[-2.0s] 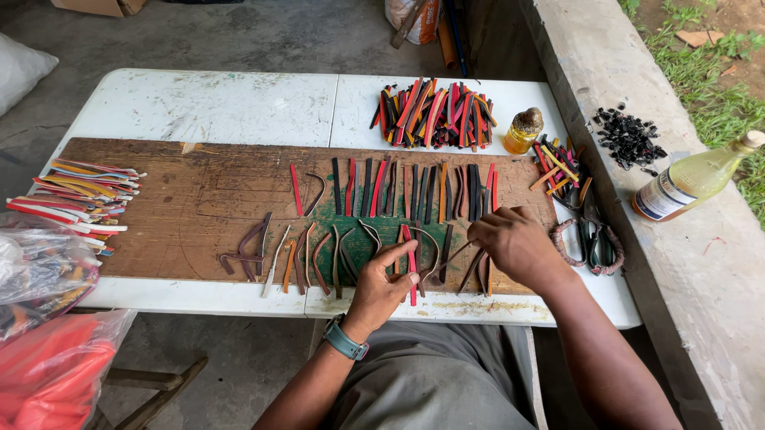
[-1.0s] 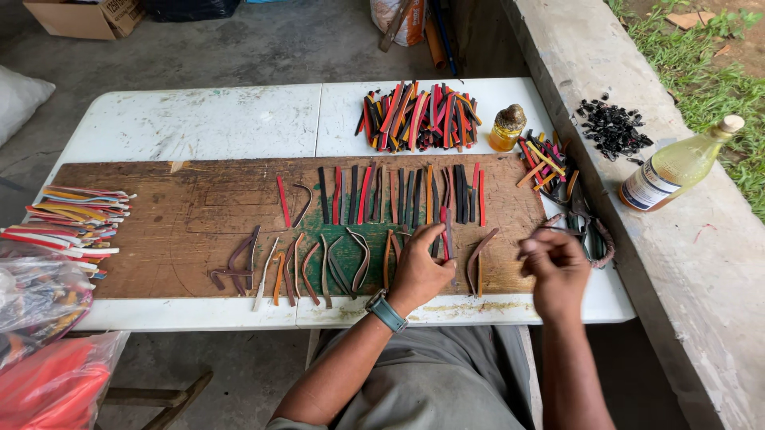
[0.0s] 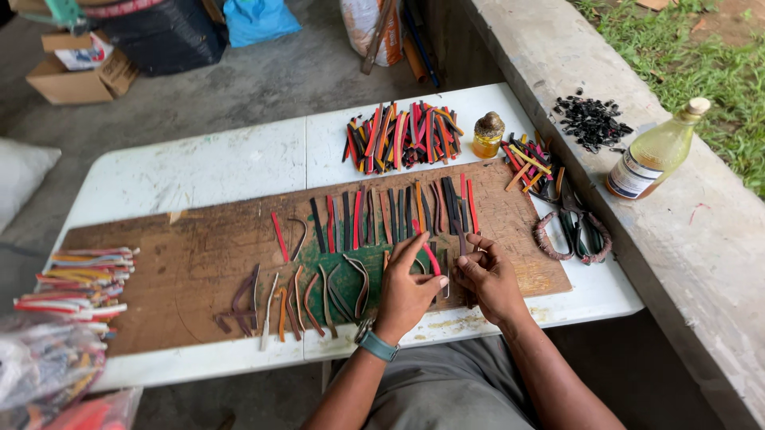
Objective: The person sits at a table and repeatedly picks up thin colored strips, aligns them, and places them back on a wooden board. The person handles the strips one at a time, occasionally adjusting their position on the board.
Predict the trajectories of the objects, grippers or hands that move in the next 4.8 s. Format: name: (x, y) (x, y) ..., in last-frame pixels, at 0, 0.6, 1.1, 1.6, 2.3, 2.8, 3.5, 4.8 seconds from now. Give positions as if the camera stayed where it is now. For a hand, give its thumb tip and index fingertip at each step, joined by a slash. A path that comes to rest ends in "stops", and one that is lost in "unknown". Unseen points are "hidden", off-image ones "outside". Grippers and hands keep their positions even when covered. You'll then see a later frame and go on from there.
pinkish-red strip: (432, 257) (459, 262) (405, 282) (389, 285) (393, 286) (395, 284) (394, 281) (387, 276)
dark purple-brown strip: (461, 233) (483, 231) (455, 225) (410, 272) (409, 279) (410, 273) (407, 276) (423, 267)
left hand: (444, 279)/(428, 231) (477, 286)/(459, 236) (409, 293)/(405, 262) (397, 305)/(390, 260) (398, 315)/(389, 253) (402, 315)/(388, 252) (401, 311)/(381, 251) (394, 299)/(371, 249)
right hand: (464, 258)/(469, 239) (479, 254)/(484, 236) (458, 257)/(458, 242) (421, 303)/(415, 275) (417, 322)/(410, 273) (420, 318)/(416, 269) (417, 315)/(419, 266) (417, 303)/(425, 264)

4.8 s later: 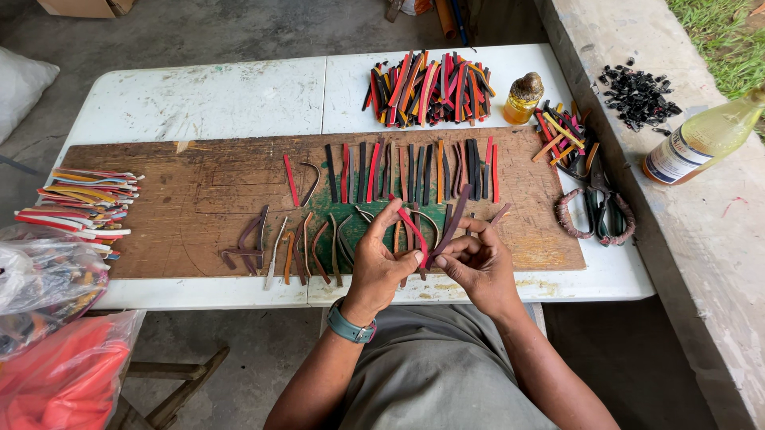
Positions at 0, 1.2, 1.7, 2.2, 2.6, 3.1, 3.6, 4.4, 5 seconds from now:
pinkish-red strip: (414, 229) (422, 245) (425, 248) (425, 253) (426, 255) (430, 269) (427, 268) (432, 285) (428, 290)
dark purple-brown strip: (452, 225) (431, 245) (433, 249) (433, 250) (433, 250) (436, 264) (434, 264) (437, 282) (433, 287)
left hand: (419, 253)/(399, 199) (420, 258)/(417, 213) (424, 261)/(427, 217) (427, 255)/(428, 221) (427, 255)/(429, 224) (431, 260)/(436, 232) (430, 253)/(433, 232) (429, 255)/(429, 239) (428, 247)/(429, 248)

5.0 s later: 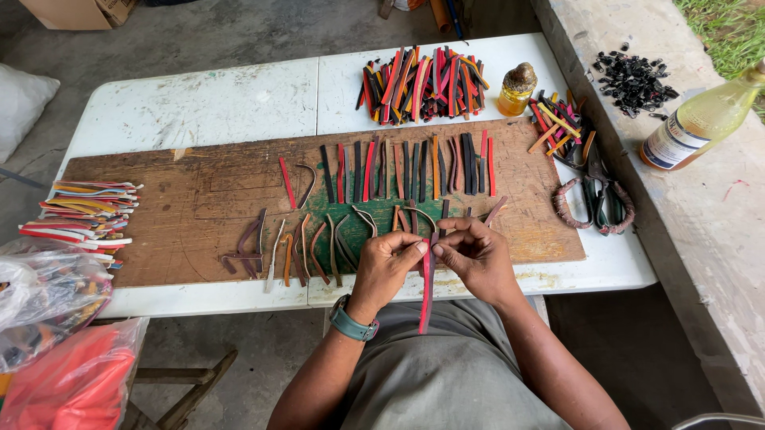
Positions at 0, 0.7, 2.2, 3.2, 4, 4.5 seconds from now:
pinkish-red strip: (426, 287) (433, 281) (442, 241) (441, 231) (449, 230) (442, 224)
dark purple-brown strip: (430, 284) (440, 281) (448, 242) (447, 231) (455, 228) (447, 222)
left hand: (424, 244)/(425, 245) (442, 239)/(438, 238) (440, 241)/(431, 218) (445, 247)/(431, 238) (447, 262)/(434, 235) (441, 258)/(428, 233)
right hand: (440, 249)/(440, 227) (452, 244)/(449, 240) (458, 245)/(460, 234) (454, 257)/(464, 241) (458, 262)/(464, 234) (454, 263)/(463, 244)

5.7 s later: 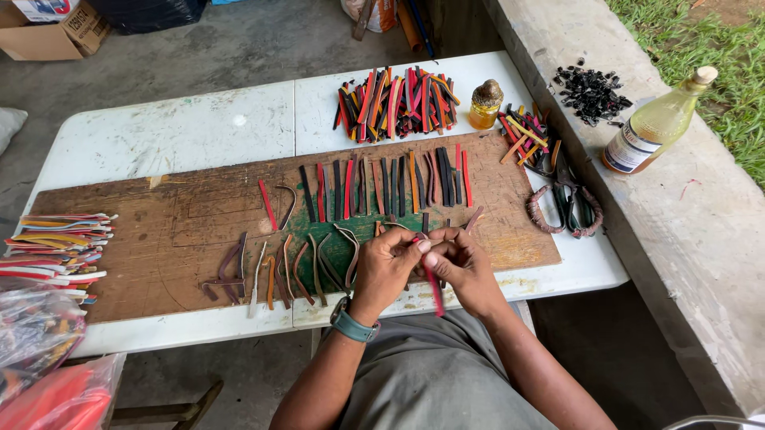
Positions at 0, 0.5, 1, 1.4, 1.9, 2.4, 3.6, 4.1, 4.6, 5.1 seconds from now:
pinkish-red strip: (432, 281) (431, 281) (427, 282) (442, 290) (430, 270) (430, 269) (426, 265) (428, 269) (428, 271) (444, 302)
dark purple-brown strip: (436, 281) (435, 280) (431, 281) (446, 290) (432, 270) (432, 269) (428, 265) (430, 269) (431, 271) (447, 302)
left hand: (426, 242)/(422, 244) (419, 242)/(418, 246) (419, 245)/(419, 248) (414, 246)/(414, 243) (419, 245)/(417, 253) (417, 244)/(421, 254) (420, 247)/(421, 256) (425, 251)/(424, 260) (423, 250)/(425, 263) (426, 256)/(430, 267)
right hand: (430, 257)/(431, 241) (431, 260)/(424, 230) (430, 261)/(426, 230) (429, 264)/(428, 230) (433, 265)/(427, 234) (433, 260)/(431, 226) (431, 267)/(425, 230) (435, 277)/(426, 235) (437, 280)/(426, 233) (433, 268)/(429, 230)

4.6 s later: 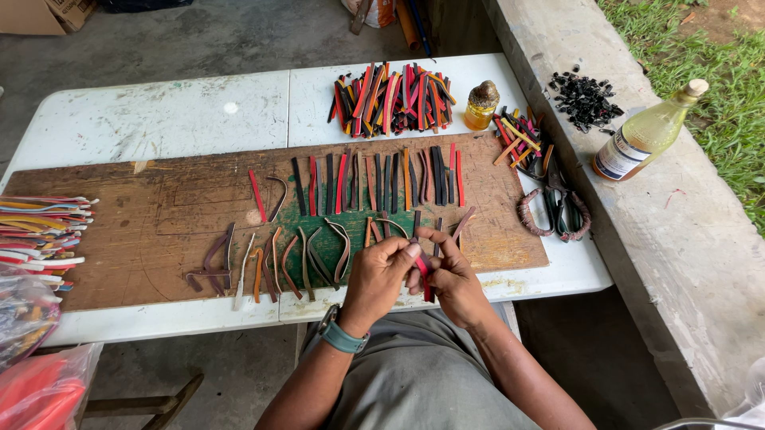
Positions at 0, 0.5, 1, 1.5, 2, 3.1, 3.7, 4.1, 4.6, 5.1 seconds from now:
pinkish-red strip: (422, 269) (438, 300) (434, 302) (426, 296) (431, 299) (413, 244) (418, 185) (388, 68) hidden hidden
dark purple-brown strip: (426, 269) (440, 300) (436, 302) (429, 296) (433, 299) (410, 261) (423, 187) (392, 68) hidden hidden
left hand: (418, 247)/(420, 260) (422, 253)/(425, 264) (423, 252)/(424, 262) (422, 252)/(422, 261) (413, 246)/(414, 259) (417, 241)/(419, 238) (426, 184)/(420, 170) (395, 76)/(381, 82) (278, 231)/(275, 221) (309, 252)/(305, 244)
right hand: (430, 278)/(421, 231) (427, 265)/(424, 228) (427, 267)/(426, 228) (424, 269)/(422, 228) (422, 265)/(420, 228) (422, 258)/(447, 209) (517, 216)/(531, 187) (517, 218)/(519, 208) (461, 164)/(465, 153) (470, 169)/(474, 149)

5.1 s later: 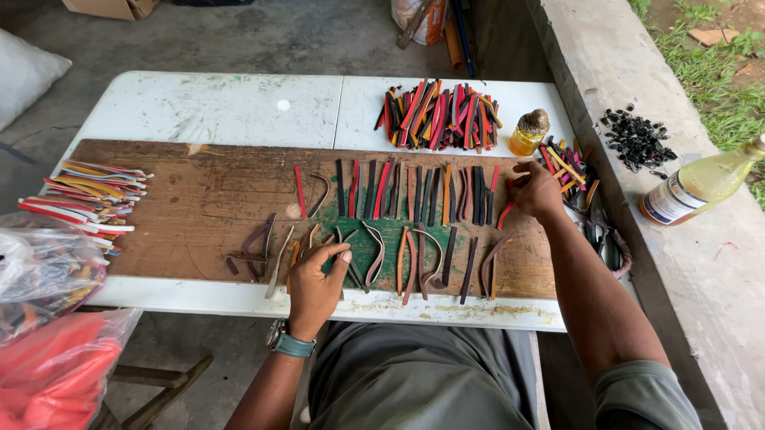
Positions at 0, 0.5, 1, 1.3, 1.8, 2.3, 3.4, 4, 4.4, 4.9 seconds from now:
bright red strip: (508, 208) (588, 163) (464, 293) (383, 269) (370, 258) (395, 264) (443, 260) (415, 243) (456, 270) (443, 277)
thin dark strip: (469, 270) (469, 270) (469, 270) (469, 270) (469, 270) (469, 270) (450, 253) (455, 300) (465, 279) (452, 265)
left hand: (348, 254)/(345, 245) (396, 263)/(395, 254) (471, 292)/(470, 283) (385, 268)/(387, 256) (367, 258)/(368, 249) (395, 270)/(390, 250) (439, 285)/(447, 252) (412, 251)/(411, 235) (446, 292)/(442, 285) (445, 266)/(446, 265)
right hand: (512, 191)/(518, 171) (592, 153)/(596, 132) (474, 264)/(475, 252) (506, 241)/(502, 229) (512, 246)/(501, 238) (492, 246)/(474, 243) (450, 290)/(444, 266) (479, 300)/(456, 277) (476, 284)/(464, 251) (446, 296)/(445, 294)

